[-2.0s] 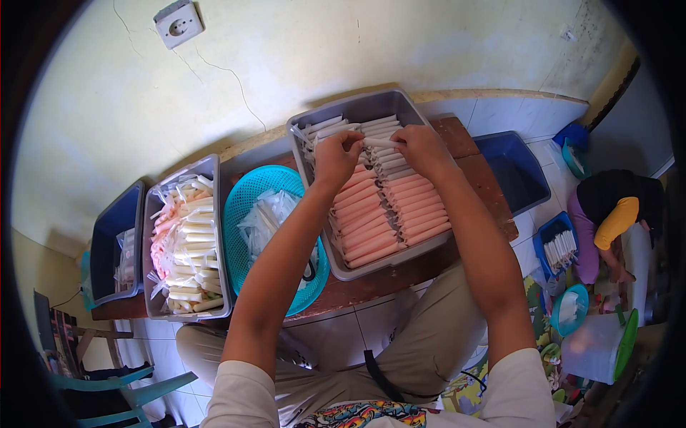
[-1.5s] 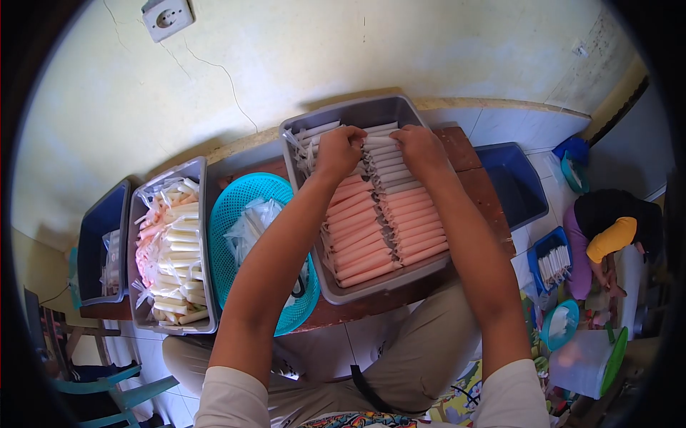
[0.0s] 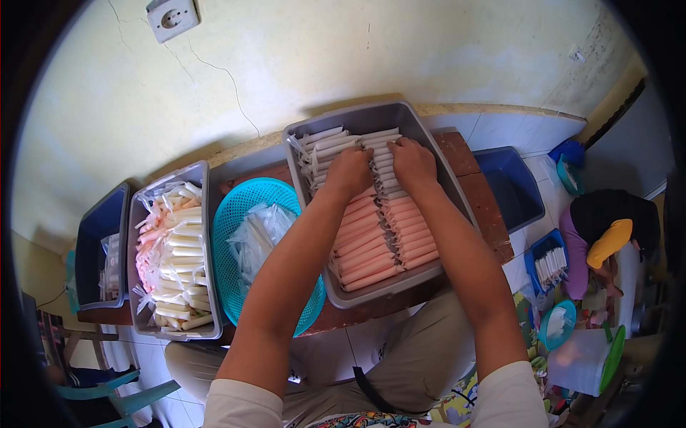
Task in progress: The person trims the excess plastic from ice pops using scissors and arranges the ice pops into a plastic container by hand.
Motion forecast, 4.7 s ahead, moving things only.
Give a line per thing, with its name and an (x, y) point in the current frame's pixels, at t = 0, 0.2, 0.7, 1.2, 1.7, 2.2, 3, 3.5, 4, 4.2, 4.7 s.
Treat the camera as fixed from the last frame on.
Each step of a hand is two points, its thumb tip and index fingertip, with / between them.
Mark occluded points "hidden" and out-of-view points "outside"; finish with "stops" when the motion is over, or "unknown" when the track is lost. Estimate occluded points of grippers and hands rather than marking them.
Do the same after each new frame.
left hand: (363, 165)/(371, 152) (364, 166)/(371, 152) (362, 169)/(370, 153) (359, 161)/(367, 150) (329, 187)/(336, 176) (281, 225)/(285, 211) (326, 179)/(332, 172) (320, 183)/(323, 186) (319, 187)/(322, 188) (319, 185)/(321, 186) (340, 183)/(336, 172)
right hand: (397, 152)/(391, 147) (396, 152)/(393, 149) (400, 152)/(393, 145) (406, 145)/(395, 134) (375, 178)/(365, 160) (333, 218)/(318, 197) (363, 175)/(361, 158) (363, 177)/(359, 171) (357, 185)/(357, 177) (357, 186)/(358, 177) (369, 182)/(373, 171)

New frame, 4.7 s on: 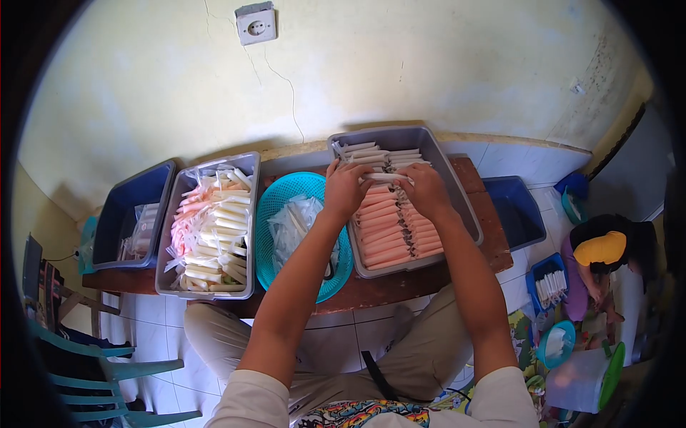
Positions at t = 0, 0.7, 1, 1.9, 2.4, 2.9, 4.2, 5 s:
grayish-white ice pop: (386, 177) (326, 189) (307, 199) (281, 220) (274, 218) (273, 217) (266, 213) (261, 211)
left hand: (372, 182)/(369, 174) (323, 185)/(317, 171) (306, 198)/(305, 189) (286, 229)/(287, 209) (275, 227)/(277, 208) (270, 228)/(274, 209) (267, 223)/(264, 206) (261, 221)/(258, 206)
right hand: (395, 182)/(399, 175) (339, 204)/(342, 193) (318, 216)/(319, 203) (307, 202)/(308, 196) (311, 195)/(310, 189) (313, 190)/(312, 184) (304, 266)/(312, 243) (312, 260)/(311, 234)

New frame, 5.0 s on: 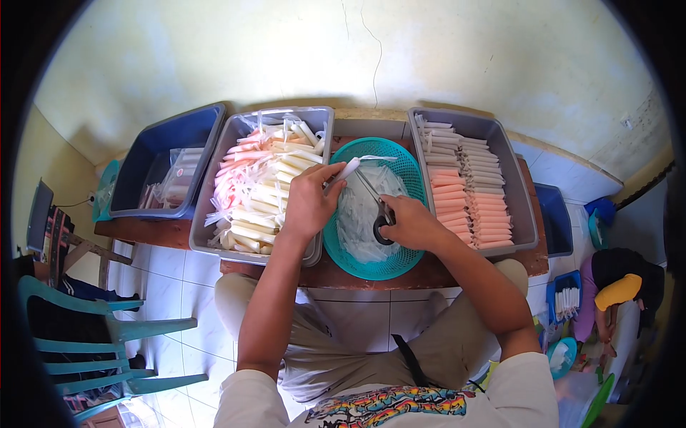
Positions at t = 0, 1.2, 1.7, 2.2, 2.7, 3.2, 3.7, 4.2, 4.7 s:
grayish-white ice pop: (345, 171) (352, 179) (349, 181) (347, 179) (350, 177) (353, 177) (356, 177) (361, 181) (408, 193)
left hand: (342, 183)/(342, 165) (347, 191)/(352, 170) (344, 195)/(351, 175) (342, 193)/(346, 173) (344, 191)/(347, 170) (348, 190)/(350, 170) (352, 190)/(353, 169) (369, 193)/(349, 150) (407, 192)/(400, 166)
right hand: (386, 233)/(385, 205) (380, 232)/(383, 182) (372, 234)/(381, 188) (374, 229)/(382, 186) (373, 232)/(380, 196) (378, 228)/(379, 202) (374, 237)/(380, 203) (373, 220)/(378, 196) (418, 214)/(424, 198)

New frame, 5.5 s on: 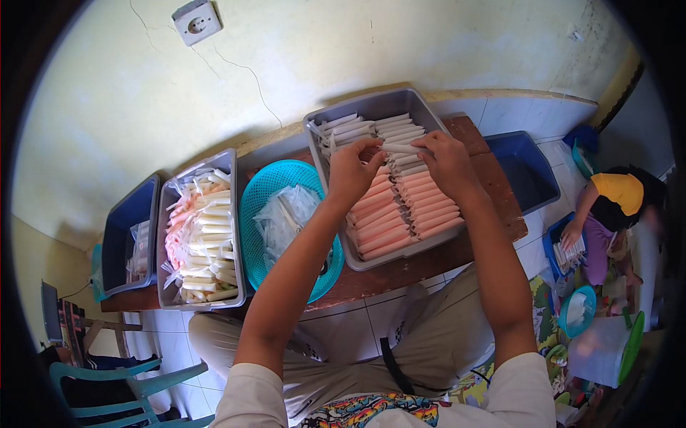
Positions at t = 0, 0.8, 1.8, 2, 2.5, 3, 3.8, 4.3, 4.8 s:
grayish-white ice pop: (401, 149) (392, 122) (388, 125) (389, 125) (389, 125) (389, 125) hidden hidden hidden
left hand: (384, 155)/(378, 141) (389, 143)/(376, 119) (378, 150)/(383, 132) (379, 154)/(387, 136) (380, 155)/(392, 140) (383, 155)/(394, 140) (370, 149)/(377, 132) (354, 140)/(355, 121) (349, 143)/(348, 125)
right hand: (421, 152)/(415, 143) (411, 118)/(403, 115) (407, 125)/(403, 124) (406, 126)/(403, 126) (403, 131)/(398, 128) (401, 136)/(398, 128) (401, 144)/(399, 125) (377, 134)/(375, 113) (370, 128)/(366, 119)

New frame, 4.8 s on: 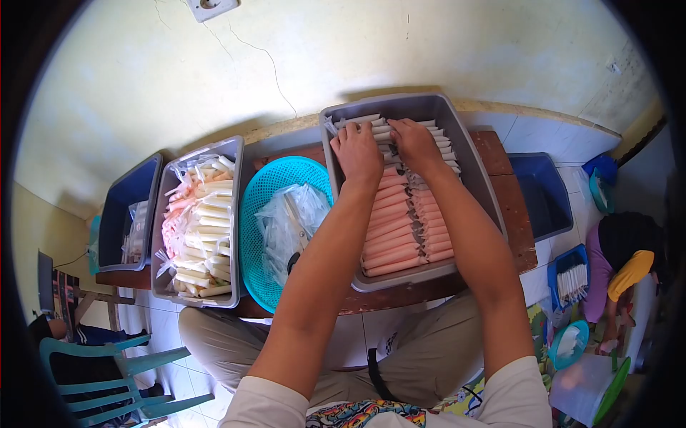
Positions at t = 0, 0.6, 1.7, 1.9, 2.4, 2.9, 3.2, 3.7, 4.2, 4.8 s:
grayish-white ice pop: (379, 131) (378, 132) (382, 140) (370, 160) (292, 196) (277, 233) (270, 236) (261, 232) (256, 229) (236, 220)
left hand: (368, 145)/(369, 125) (366, 143)/(370, 123) (376, 132)/(364, 112) (365, 151)/(362, 135) (295, 208)/(293, 181) (282, 244)/(280, 223) (275, 248)/(272, 224) (265, 243)/(261, 223) (257, 241)/(253, 219) (240, 229)/(232, 212)
right hand: (393, 132)/(389, 122) (393, 134)/(391, 126) (385, 154)/(386, 138) (371, 171)/(373, 153) (300, 205)/(293, 179) (289, 219)/(292, 214) (286, 210)/(292, 212) (288, 200)/(289, 196) (291, 190)/(290, 190) (287, 229)/(286, 219)

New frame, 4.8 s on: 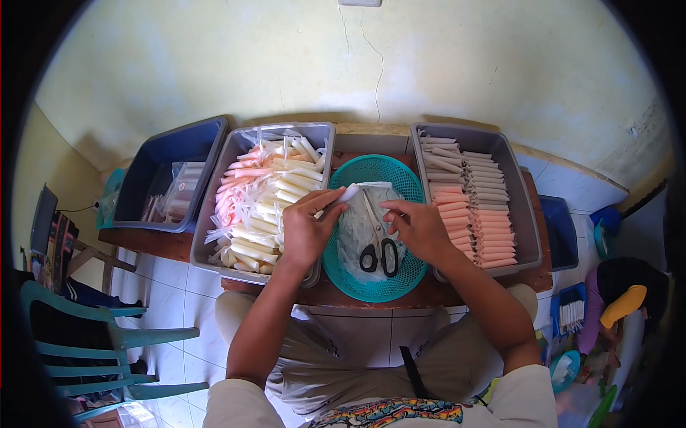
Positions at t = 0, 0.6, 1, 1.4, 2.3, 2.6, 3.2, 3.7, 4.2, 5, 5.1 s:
grayish-white ice pop: (344, 197) (344, 197) (324, 183) (324, 185) (339, 199) (340, 201) (340, 200) (340, 197) (337, 197) (390, 213) (400, 214)
left hand: (344, 207)/(342, 188) (343, 207)/(340, 188) (324, 193)/(321, 175) (324, 195)/(321, 176) (338, 208)/(340, 189) (338, 209)/(342, 193) (337, 209)/(339, 194) (340, 206)/(339, 189) (336, 203)/(337, 184) (387, 215)/(382, 193) (393, 215)/(388, 196)
right hand: (388, 217)/(384, 208) (372, 254)/(382, 223) (385, 253)/(390, 212) (371, 271)/(376, 208) (364, 263)/(375, 207) (366, 262)/(375, 213) (363, 255)/(381, 213) (369, 257)/(383, 219) (366, 258)/(378, 220) (394, 230)/(396, 210) (405, 228)/(406, 209)

